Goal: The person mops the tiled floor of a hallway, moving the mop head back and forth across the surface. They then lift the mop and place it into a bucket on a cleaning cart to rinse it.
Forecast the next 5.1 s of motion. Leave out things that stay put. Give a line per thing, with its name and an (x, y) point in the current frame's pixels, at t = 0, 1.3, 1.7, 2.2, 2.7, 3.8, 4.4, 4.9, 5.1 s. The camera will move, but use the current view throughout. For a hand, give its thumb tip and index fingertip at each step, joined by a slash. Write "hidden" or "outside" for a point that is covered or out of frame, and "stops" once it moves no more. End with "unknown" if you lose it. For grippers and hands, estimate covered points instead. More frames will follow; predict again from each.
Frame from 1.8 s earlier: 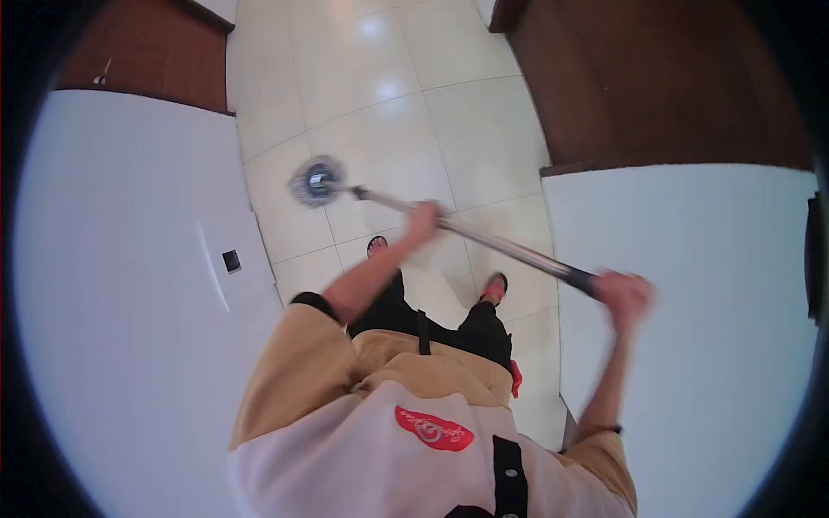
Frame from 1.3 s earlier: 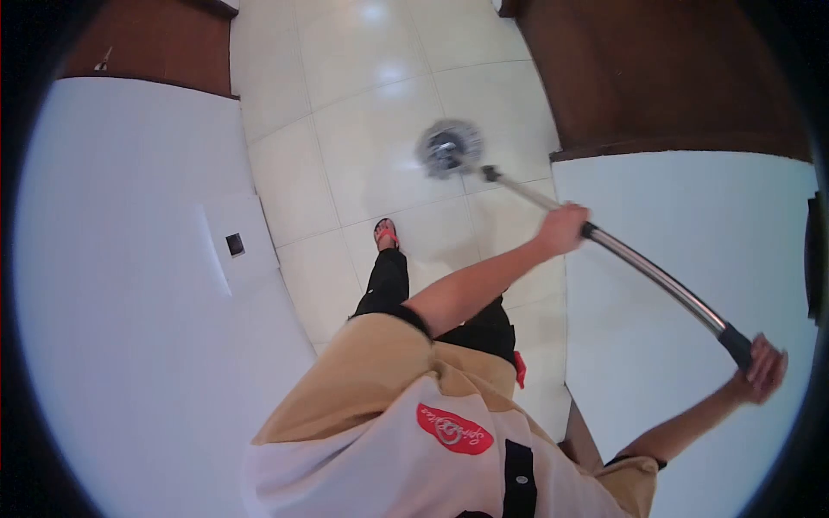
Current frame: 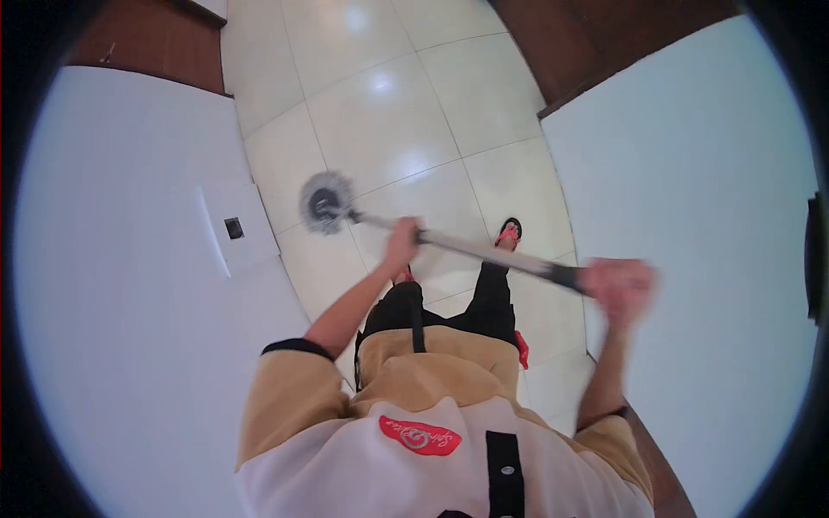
spin mop with metal handle: (427, 237) (633, 123) (692, 220) (381, 314) (674, 322) (680, 364) (417, 428) (649, 426) (635, 432)
left hand: (417, 240)/(417, 223) (597, 138)/(610, 113) (675, 229)/(666, 213) (382, 295)/(380, 287) (658, 302)/(660, 296) (665, 346)/(667, 343) (397, 390)/(396, 384) (645, 397)/(648, 393) (628, 410)/(632, 406)
right hand: (611, 280)/(605, 283) (696, 206)/(690, 206) unknown

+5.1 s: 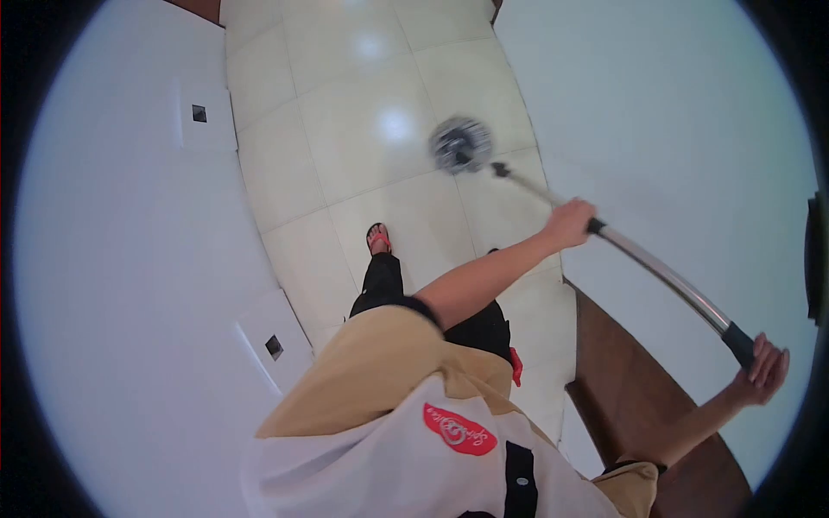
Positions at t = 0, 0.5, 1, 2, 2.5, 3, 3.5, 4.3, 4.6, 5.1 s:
spin mop with metal handle: (600, 228) (376, 263) (644, 286) (620, 380) (418, 390) (604, 410) (549, 426) (635, 439) (573, 451) (523, 447)
left hand: (585, 228)/(588, 218) (363, 258)/(363, 249) (626, 273)/(629, 267) (610, 355)/(614, 346) (410, 355)/(407, 346) (584, 376)/(587, 370) (529, 397)/(531, 388) (628, 404)/(633, 399) (560, 419)/(562, 414) (503, 412)/(502, 410)
right hand: (783, 361)/(768, 381) (497, 318)/(497, 320) (752, 410)/(738, 423) (679, 504)/(668, 506) (534, 458)/(530, 456) (669, 496)/(664, 494) (662, 477)/(653, 477) (671, 509)/(665, 509) (653, 506)/(649, 503) (607, 483)/(604, 484)

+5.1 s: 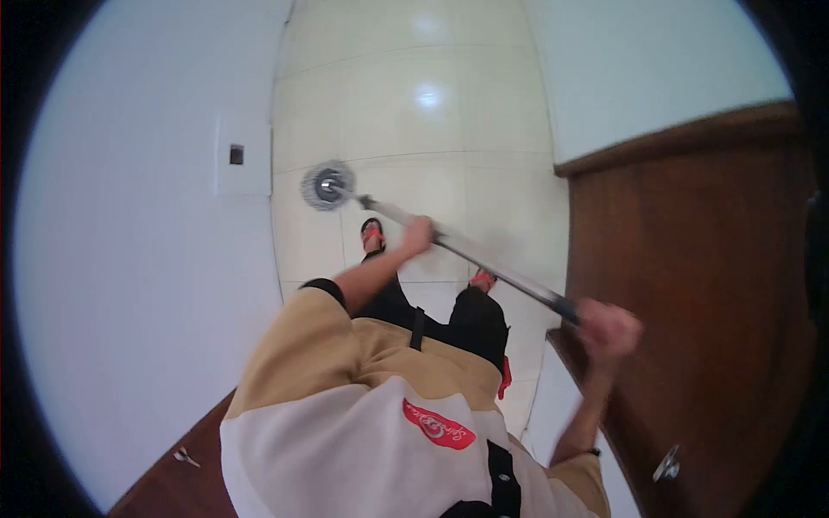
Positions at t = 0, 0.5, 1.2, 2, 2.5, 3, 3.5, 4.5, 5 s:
spin mop with metal handle: (443, 240) (587, 296) (500, 394) (349, 379) (572, 463) (357, 433) (521, 493) (490, 499) (457, 502)
left hand: (432, 236)/(431, 232) (568, 296)/(573, 289) (487, 362)/(490, 357) (348, 349)/(348, 340) (568, 436)/(572, 432) (357, 396)/(358, 390) (521, 462)/(525, 460) (486, 474)/(488, 471) (458, 477)/(462, 474)
right hand: (604, 320)/(599, 329) (713, 470)/(693, 479) (587, 506)/(581, 501) (412, 460)/(419, 463) outside (416, 512)/(416, 509) outside outside outside

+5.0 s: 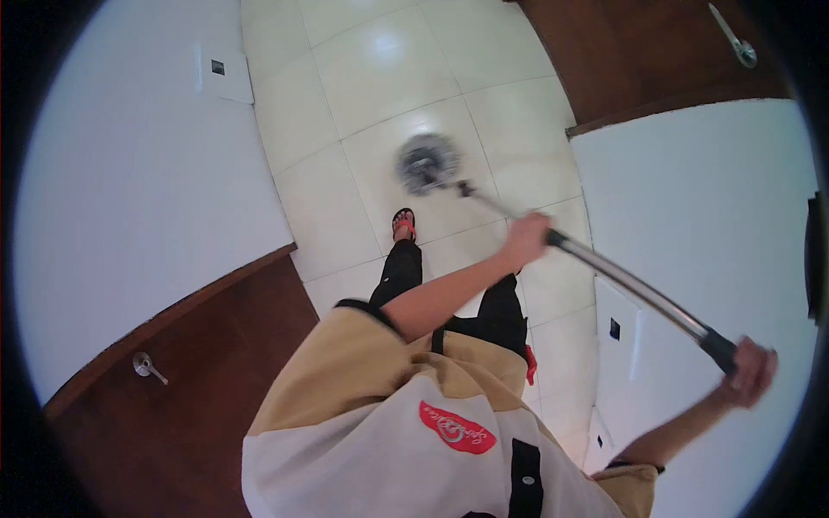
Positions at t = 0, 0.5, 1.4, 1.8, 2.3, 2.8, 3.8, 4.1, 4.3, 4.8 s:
spin mop with metal handle: (560, 240) (543, 265) (643, 170) (683, 288) (436, 323) (634, 351) (553, 356) (666, 367) (645, 375) (477, 417)
left hand: (540, 242)/(542, 229) (503, 257)/(506, 251) (609, 174)/(623, 150) (663, 286)/(661, 272) (439, 293)/(436, 280) (613, 326)/(615, 321) (531, 328)/(533, 321) (654, 346)/(657, 341) (626, 361)/(628, 355) (464, 379)/(462, 375)
right hand: (765, 363)/(750, 373) (681, 344)/(678, 348) (677, 239)/(672, 237) (755, 402)/(743, 410) (575, 394)/(572, 403) (705, 437)/(697, 440) (661, 410)/(652, 406) (714, 461)/(703, 468) (713, 460)/(701, 468) (561, 464)/(558, 463)

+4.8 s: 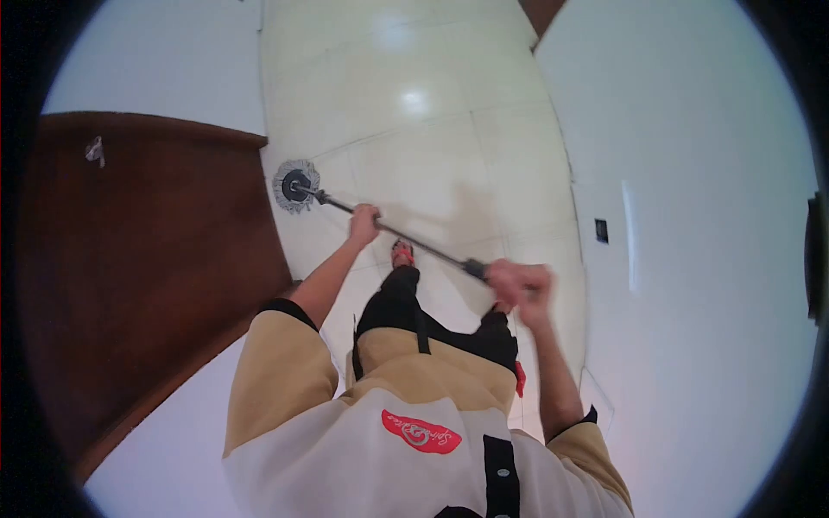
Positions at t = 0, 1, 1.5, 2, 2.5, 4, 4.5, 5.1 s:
spin mop with metal handle: (385, 227) (394, 299) (659, 347) (430, 325) (285, 276) (366, 366) (613, 417) (440, 414)
left hand: (390, 227)/(387, 218) (387, 284)/(384, 277) (642, 334)/(645, 331) (434, 297)/(437, 291) (314, 249)/(308, 244) (368, 327)/(360, 318) (601, 393)/(605, 387) (424, 378)/(424, 372)
right hand: (522, 281)/(516, 292) (502, 366)/(505, 373) (719, 469)/(707, 475) (591, 448)/(581, 449) (334, 338)/(345, 362) (442, 435)/(442, 438) outside (526, 471)/(525, 472)

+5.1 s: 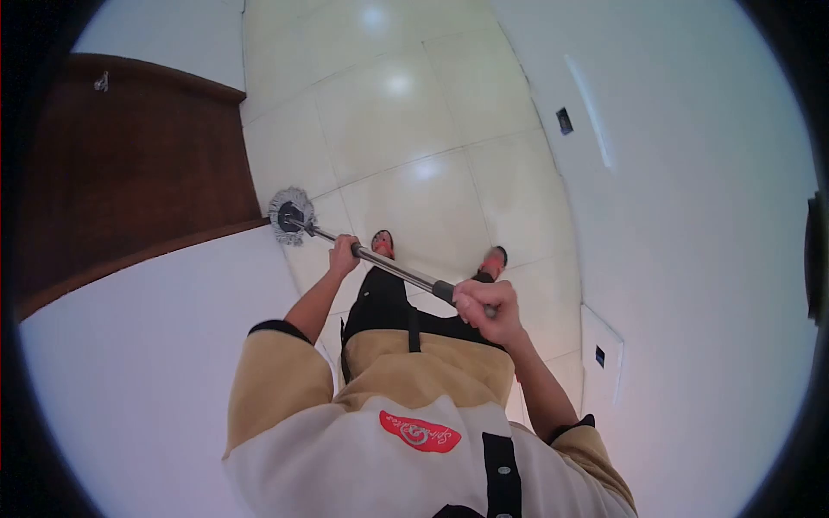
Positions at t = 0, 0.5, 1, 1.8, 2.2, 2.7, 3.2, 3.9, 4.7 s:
spin mop with metal handle: (364, 253) (655, 287) (398, 334) (626, 379) (408, 384) (645, 408) (457, 442) (643, 447) (583, 461)
left hand: (366, 252)/(365, 243) (633, 275)/(637, 269) (394, 312)/(389, 296) (616, 359)/(615, 353) (401, 354)/(399, 344) (637, 388)/(641, 383) (442, 404)/(444, 399) (637, 426)/(641, 422) (569, 442)/(570, 437)
right hand: (479, 298)/(480, 307) (756, 427)/(740, 443) (510, 406)/(509, 411) (713, 474)/(701, 480) (496, 443)/(497, 442) (699, 500)/(687, 505) (554, 502)/(551, 500) outside (647, 498)/(648, 498)

